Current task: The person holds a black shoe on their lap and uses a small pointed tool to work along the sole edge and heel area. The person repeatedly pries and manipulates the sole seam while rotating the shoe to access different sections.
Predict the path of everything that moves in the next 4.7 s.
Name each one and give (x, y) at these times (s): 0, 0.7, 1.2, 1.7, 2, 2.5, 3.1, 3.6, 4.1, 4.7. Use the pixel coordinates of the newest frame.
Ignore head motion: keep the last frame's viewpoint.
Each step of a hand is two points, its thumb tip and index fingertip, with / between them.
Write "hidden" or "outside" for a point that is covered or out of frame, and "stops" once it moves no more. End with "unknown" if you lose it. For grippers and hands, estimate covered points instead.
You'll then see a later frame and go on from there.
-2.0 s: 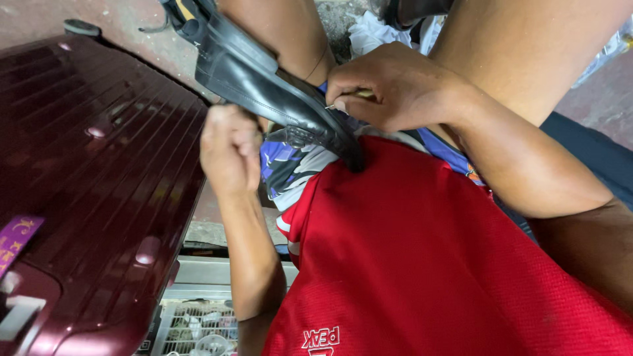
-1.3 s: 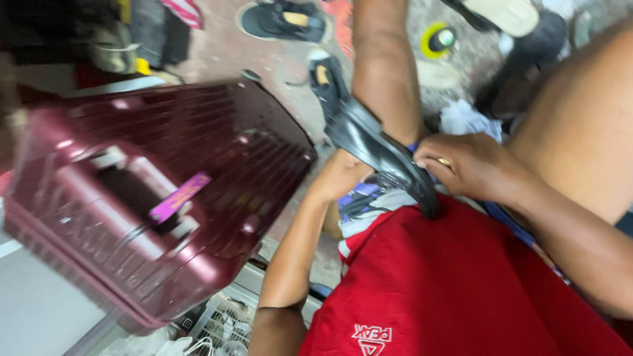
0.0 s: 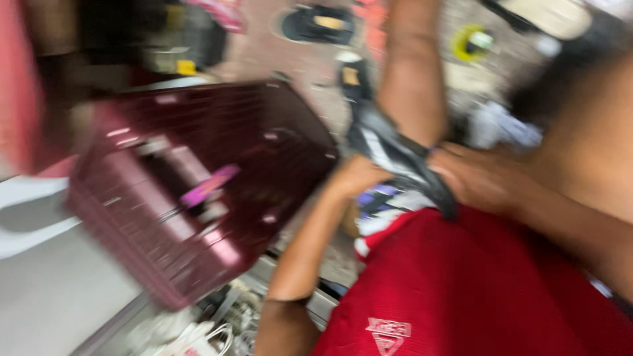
black leather shoe: (398, 156) (391, 144) (392, 143) (417, 147) (413, 142) (419, 138) (415, 140) (407, 140) (415, 141) (419, 136)
small stitching awl with wooden handle: (453, 167) (435, 163) (456, 153) (472, 164) (465, 162) (454, 160) (440, 157) (470, 162) (476, 149) (467, 159)
left hand: (400, 174)/(404, 150) (388, 172)/(392, 157) (377, 160)/(373, 160) (448, 176)/(438, 135) (457, 175)/(454, 133) (458, 161)/(462, 148) (415, 140)/(410, 132) (414, 161)/(425, 137) (435, 185)/(444, 130) (439, 179)/(431, 100)
right hand: (443, 178)/(438, 173) (436, 168)/(445, 164) (431, 162)/(471, 158) (451, 169)/(485, 177) (464, 167)/(491, 174) (462, 169)/(479, 169) (441, 168)/(443, 155) (463, 173)/(459, 178) (454, 164)/(457, 164) (528, 127)/(530, 116)

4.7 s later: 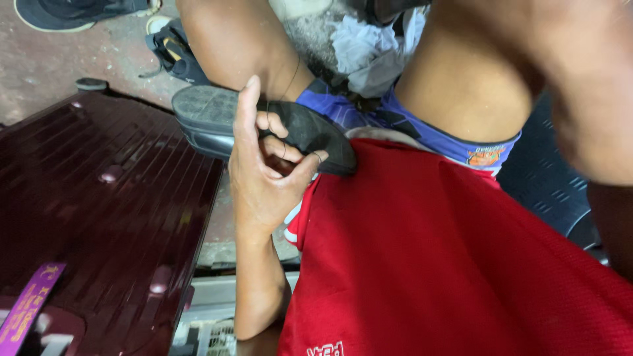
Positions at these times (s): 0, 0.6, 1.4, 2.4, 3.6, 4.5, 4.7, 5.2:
black leather shoe: (265, 129) (253, 127) (242, 129) (251, 125) (261, 135) (270, 134) stops
small stitching awl with wooden handle: (327, 127) (325, 141) hidden (327, 112) (294, 121) (330, 88) (292, 105) (288, 89)
left hand: (316, 158)/(249, 84) (300, 158)/(245, 99) (247, 164)/(240, 170) (217, 164)/(200, 161) (274, 158)/(269, 149) (284, 155)/(280, 150) (284, 157)/(277, 148) (280, 174)/(277, 157)
right hand: (370, 58)/(366, 44) (323, 148)/(299, 126) (288, 179)/(260, 121) (311, 157)/(289, 114) (309, 126)/(292, 112) (320, 106)/(326, 115) (273, 124)/(289, 130) (272, 109)/(290, 120)

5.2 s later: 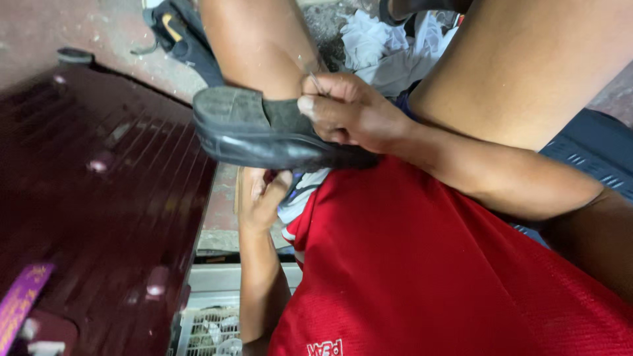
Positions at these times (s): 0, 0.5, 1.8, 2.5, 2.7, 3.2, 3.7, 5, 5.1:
black leather shoe: (282, 131) (238, 157) (263, 136) (269, 116) (268, 116) (262, 135) (269, 133) (271, 125) (270, 126)
small stitching awl with wooden handle: (318, 87) hidden hidden hidden hidden (336, 132) (341, 130) (322, 140) (319, 141)
left hand: (293, 174)/(291, 155) (258, 193)/(232, 154) (301, 180)/(289, 158) (320, 163)/(300, 144) (311, 163)/(295, 145) (241, 151)/(240, 143) (193, 164)/(207, 171) (278, 148)/(274, 158) (279, 148)/(275, 153)
right hand: (300, 108)/(317, 120) (398, 90)/(367, 89) (349, 156)/(322, 151) (326, 140)/(326, 136) (319, 138)/(321, 133) (328, 143)/(315, 139) (330, 143)/(318, 136) (326, 146)/(325, 137) (324, 147)/(323, 137)

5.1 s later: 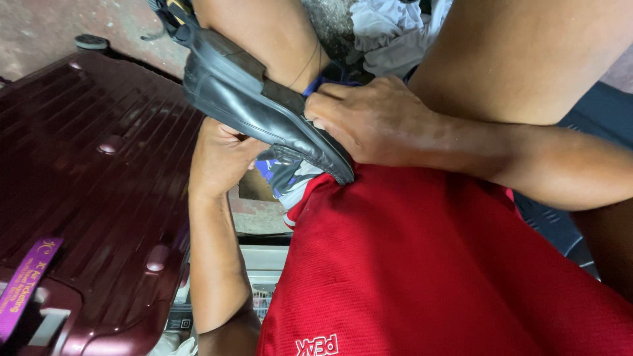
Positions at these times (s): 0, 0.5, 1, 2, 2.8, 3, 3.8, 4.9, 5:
black leather shoe: (265, 106) (265, 109) (257, 102) (270, 102) (274, 101) (271, 102) (280, 105) (286, 131) (292, 117)
small stitching awl with wooden handle: (315, 121) (311, 122) (327, 110) (358, 87) (357, 88) (356, 88) hidden hidden hidden
left hand: (277, 130)/(272, 135) (276, 136)/(273, 138) (250, 133)/(243, 121) (321, 106)/(311, 98) (311, 121)/(298, 94) (316, 107)/(306, 99) (304, 103)/(299, 98) (284, 136)/(282, 101) (286, 126)/(291, 100)
right hand: (319, 127)/(319, 117) (313, 131)/(316, 111) (306, 125)/(348, 102) (334, 105)/(375, 89) (332, 104)/(372, 88) (330, 105)/(368, 88) (333, 111)/(372, 95) (509, 310)/(469, 291) (510, 336)/(464, 311)

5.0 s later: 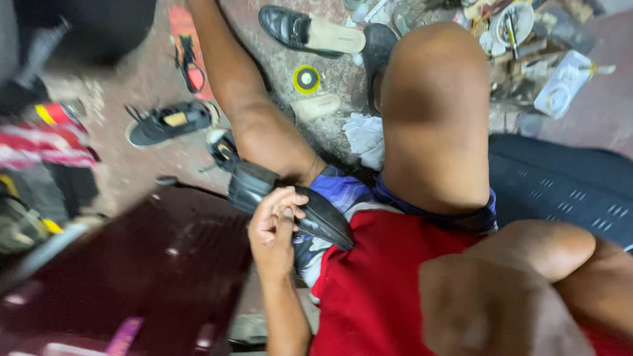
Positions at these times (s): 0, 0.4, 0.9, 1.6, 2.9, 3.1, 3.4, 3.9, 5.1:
black leather shoe: (291, 205) (259, 226) (275, 210) (293, 192) (291, 204) (286, 204) (284, 204) (286, 198) (284, 193)
small stitching awl with wooden handle: hidden hidden (461, 308) (479, 339) (325, 192) hidden hidden hidden (329, 185)
left hand: (287, 211)/(289, 193) (249, 221)/(248, 204) (256, 206)/(262, 193) (293, 191)/(285, 174) (333, 211)/(287, 167) (336, 210)/(282, 166) (330, 210)/(277, 164) (326, 201)/(277, 160) (243, 213)/(247, 241)
right hand: (409, 304)/(392, 301) (436, 319)/(406, 310) (439, 340)/(407, 338) outside (316, 204)/(321, 195) (333, 163)/(334, 154) (367, 159)/(359, 144) (332, 201)/(315, 184) (313, 215)/(303, 184)

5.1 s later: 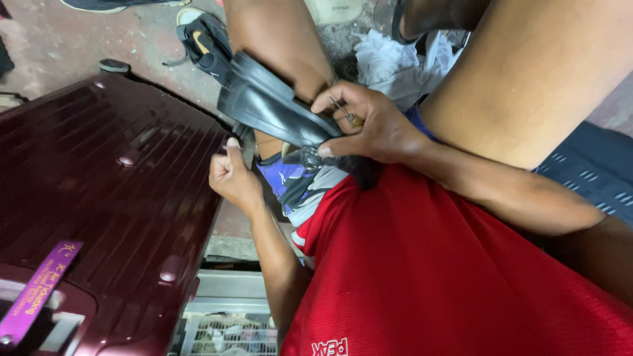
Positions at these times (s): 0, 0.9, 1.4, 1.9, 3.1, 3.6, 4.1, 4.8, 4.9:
black leather shoe: (292, 117) (293, 128) (291, 124) (295, 126) (260, 149) (258, 160) (264, 149) (278, 124) (280, 123)
small stitching awl with wooden handle: (351, 118) (362, 131) (337, 115) (374, 106) hidden (315, 203) (313, 184) (343, 122) (339, 124)
left hand: (230, 132)/(230, 167) (297, 145)/(298, 142) (284, 142)/(274, 156) (294, 150)/(294, 149) (277, 184)/(264, 152) (284, 201)/(261, 151) (286, 188)/(272, 150) (311, 166)/(295, 135) (313, 164)/(296, 136)
right hand: (323, 152)/(318, 111) (351, 162)/(339, 92) (334, 123)/(334, 114) (343, 110)/(354, 110) (375, 111)/(357, 101) (348, 200)/(320, 197) (346, 182)/(317, 177) (336, 133)/(320, 133) (334, 132)/(319, 134)

